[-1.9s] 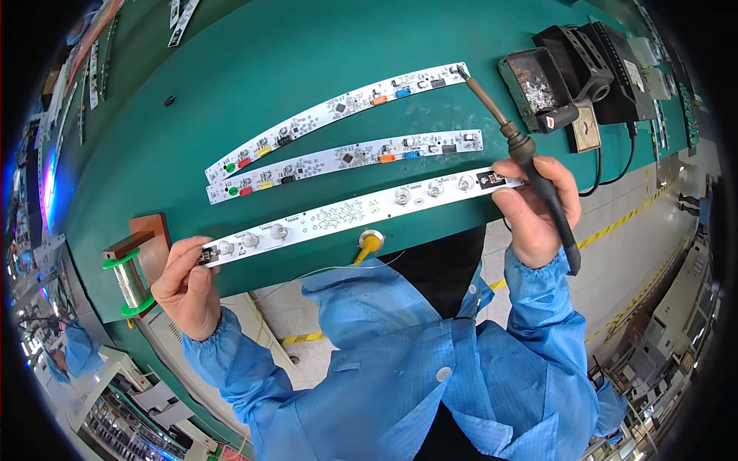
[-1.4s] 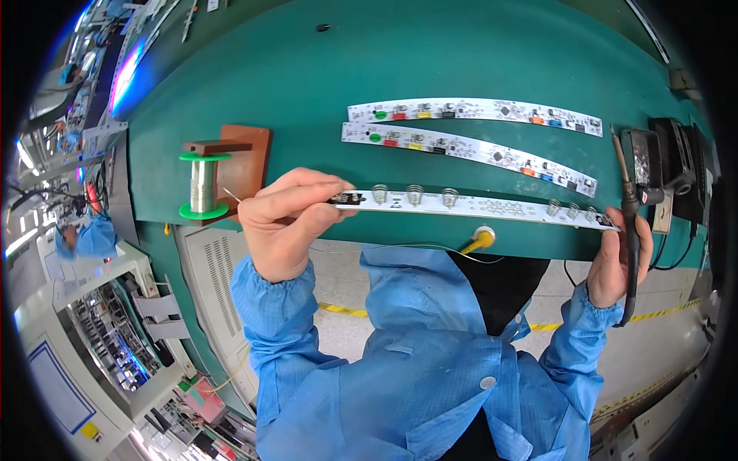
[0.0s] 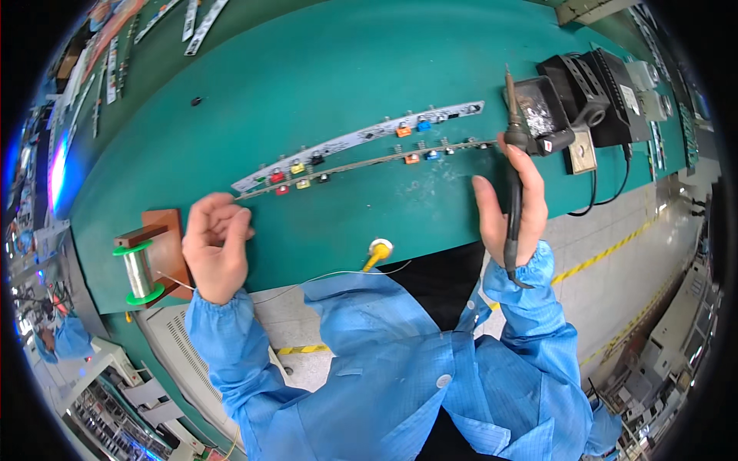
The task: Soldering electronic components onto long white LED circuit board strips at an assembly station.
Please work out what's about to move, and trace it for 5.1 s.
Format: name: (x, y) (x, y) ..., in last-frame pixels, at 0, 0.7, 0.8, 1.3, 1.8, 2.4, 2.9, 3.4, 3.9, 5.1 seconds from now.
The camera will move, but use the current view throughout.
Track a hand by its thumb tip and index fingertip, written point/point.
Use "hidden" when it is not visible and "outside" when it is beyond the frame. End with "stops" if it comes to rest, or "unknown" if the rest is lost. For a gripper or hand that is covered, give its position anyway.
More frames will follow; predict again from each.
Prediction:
soldering iron: (515, 144) (528, 148) (531, 154) (540, 160) (555, 162) (550, 166) (542, 156) (557, 151) (539, 163) (540, 171)
white LED circuit board strip: (367, 163) (371, 201) (371, 210) (373, 218) (376, 219) (374, 221) (375, 227) (261, 29) hidden hidden
white LED circuit board strip: (355, 137) (355, 137) (355, 137) (355, 137) (355, 137) (355, 137) (355, 137) (355, 137) (358, 133) (379, 220)
left hand: (244, 212)/(232, 197) (226, 228)/(221, 211) (218, 235)/(219, 224) (211, 249)/(224, 235) (243, 277)/(228, 249) (232, 265)/(230, 242) (217, 261)/(233, 254) (151, 155)/(170, 139) (259, 193)/(259, 178) (220, 266)/(212, 239)
right hand: (480, 180)/(506, 146) (495, 193)/(533, 147) (499, 204)/(535, 156) (515, 200)/(545, 160) (525, 191)/(554, 172) (521, 202)/(553, 177) (520, 206)/(552, 159) (542, 196)/(563, 149) (519, 208)/(545, 163) (502, 219)/(541, 186)

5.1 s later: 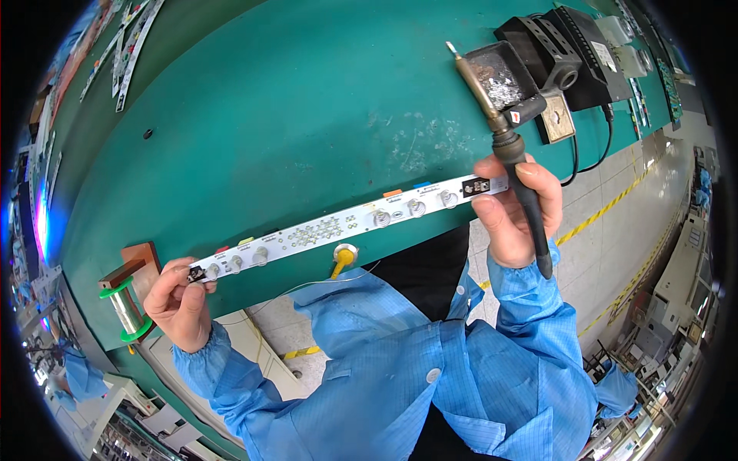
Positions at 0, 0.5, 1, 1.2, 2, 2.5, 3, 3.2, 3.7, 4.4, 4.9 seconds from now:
soldering iron: (509, 148) (518, 127) (521, 128) (513, 130) (506, 128) (535, 126) (547, 152) (538, 158) (543, 136) (452, 124) (547, 170)
white LED circuit board strip: (340, 225) (352, 216) (360, 216) (355, 220) (332, 208) (149, 29) stops
white LED circuit board strip: hidden hidden hidden hidden outside outside outside outside hidden (290, 183) (168, 222)
white LED circuit board strip: hidden hidden hidden hidden outside outside outside outside hidden (323, 213) (323, 213)
left hand: (195, 294)/(182, 269) (231, 301)/(207, 277) (214, 295)/(208, 281) (209, 290)/(210, 277) (175, 262)/(192, 252) (165, 79)/(171, 80) outside outside outside (352, 197)/(332, 137) (150, 259)/(135, 218)
right hand: (472, 206)/(510, 165) (503, 174)/(533, 133) (513, 176)/(538, 133) (513, 175)/(533, 130) (498, 175)/(509, 126) (533, 166)/(531, 126) (516, 179)/(536, 160) (514, 190)/(536, 165) (520, 171)/(536, 144) (426, 165)/(433, 126) (506, 233)/(529, 185)

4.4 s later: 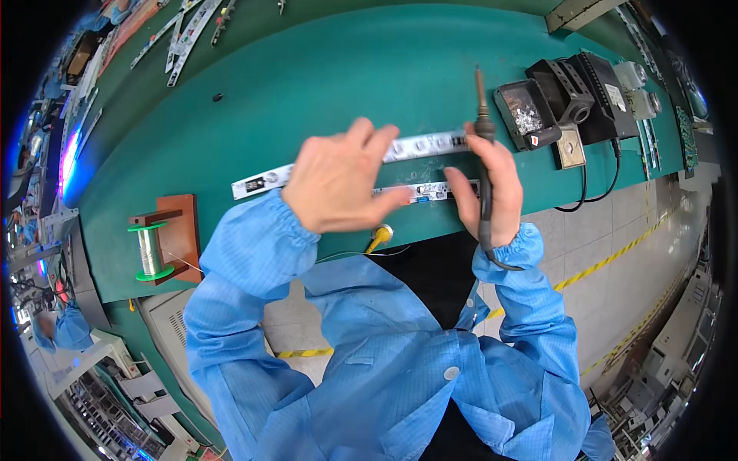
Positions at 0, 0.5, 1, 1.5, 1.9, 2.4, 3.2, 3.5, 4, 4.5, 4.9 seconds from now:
soldering iron: (484, 138) (552, 166) (497, 160) (462, 130) (598, 179) (593, 142) stops
white LED circuit board strip: (352, 159) (250, 157) (220, 188) (341, 161) (375, 173) stops
left hand: (395, 187)/(387, 134) (219, 186)/(224, 142) (144, 214)/(151, 151) (341, 231)/(353, 208) (403, 349)/(421, 327) (413, 304)/(419, 290) (410, 298)/(416, 292) (414, 292)/(419, 288) (424, 294)/(426, 289) (444, 335)/(451, 321) outside
right hand: (458, 172)/(469, 138) (521, 220)/(540, 183) (444, 204)/(473, 177) (455, 164)/(450, 145) (618, 203)/(607, 186) (590, 146)/(569, 132) (478, 173)/(476, 166) (460, 179)/(467, 169) (452, 181)/(455, 171) (473, 179)/(481, 171) (472, 196)/(484, 184)

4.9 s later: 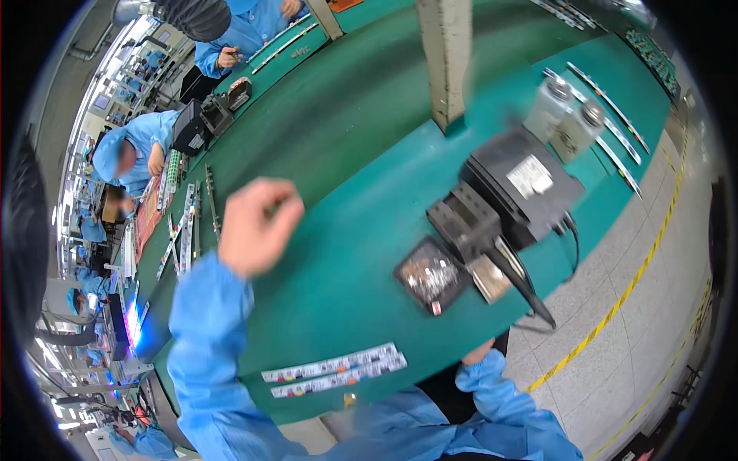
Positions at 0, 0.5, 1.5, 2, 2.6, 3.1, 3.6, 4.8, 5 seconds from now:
bunch of small metal springs: (299, 52) (299, 52) (283, 94) (406, 212) (405, 241) stops
small metal spring: hidden hidden hidden hidden hidden (342, 299) (362, 365) (365, 384) (353, 386)
left hand: (296, 209)/(290, 196) (308, 63)/(292, 56) (287, 78)/(281, 87) (419, 192)/(405, 204) (373, 217)/(378, 210) (334, 297)/(347, 286) (355, 371)/(364, 357) (361, 390)/(369, 381) (348, 390)/(357, 382)
right hand: (450, 321)/(458, 307) (428, 262)/(434, 246) (440, 291)/(449, 273) (461, 351)/(476, 330) (442, 379)/(443, 367) (419, 378)/(418, 368) (368, 372)/(357, 363) (405, 239)/(396, 231) (404, 221)/(399, 211)

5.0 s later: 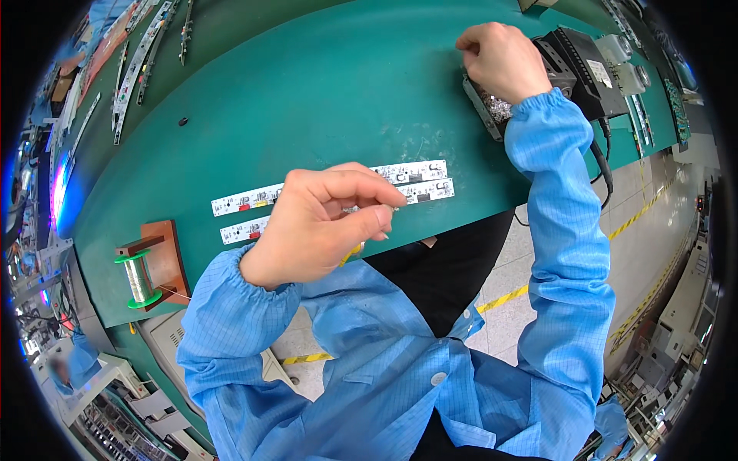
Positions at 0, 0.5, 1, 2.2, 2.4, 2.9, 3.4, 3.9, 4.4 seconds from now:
white LED circuit board strip: (263, 227) (365, 202) (364, 219) (395, 217) (395, 218) (363, 221) (363, 221) (364, 221) (324, 235)
small metal spring: (394, 207) (359, 187) (370, 195) hidden hidden hidden hidden hidden hidden
left hand: (385, 215)/(403, 201) (348, 197)/(363, 182) (348, 202)/(369, 193) (383, 213)/(414, 194) (383, 213)/(415, 196) (390, 214)/(414, 204) (391, 215)/(414, 207) (394, 212)/(419, 202) (400, 220)/(407, 208)
right hand: (475, 49)/(468, 41) (444, 199)/(455, 177) (445, 212)/(446, 198) (444, 218)/(444, 204) (445, 217)/(445, 202) (445, 217)/(445, 202) (444, 216)/(444, 202) stops

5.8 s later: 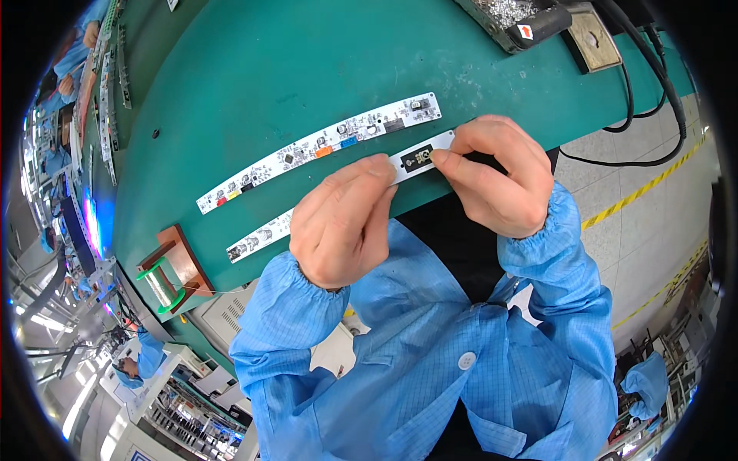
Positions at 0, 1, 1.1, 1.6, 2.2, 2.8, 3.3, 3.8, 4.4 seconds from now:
soldering iron: (628, 25) (628, 25) (628, 25) (628, 25) (628, 25) (628, 25) (628, 25) (628, 25) (611, 10)
white LED circuit board strip: (340, 190) (338, 189) (340, 187) (356, 186) (369, 194) (374, 164) (377, 171) (362, 174) (370, 167)
left hand: (383, 180)/(380, 166) (380, 181)/(374, 162) (379, 179)/(375, 161) (385, 186)/(394, 177) (280, 244)/(266, 234) (290, 228)/(276, 222) (290, 230)/(279, 220) (286, 263)/(275, 254) (329, 234)/(325, 222)
right hand: (445, 161)/(442, 151) (445, 160)/(442, 150) (446, 160)/(443, 149) (454, 162)/(450, 152) (465, 158)/(461, 149) (416, 169)/(397, 157) (419, 173)/(402, 166) (435, 160)/(420, 141) (637, 21)/outside

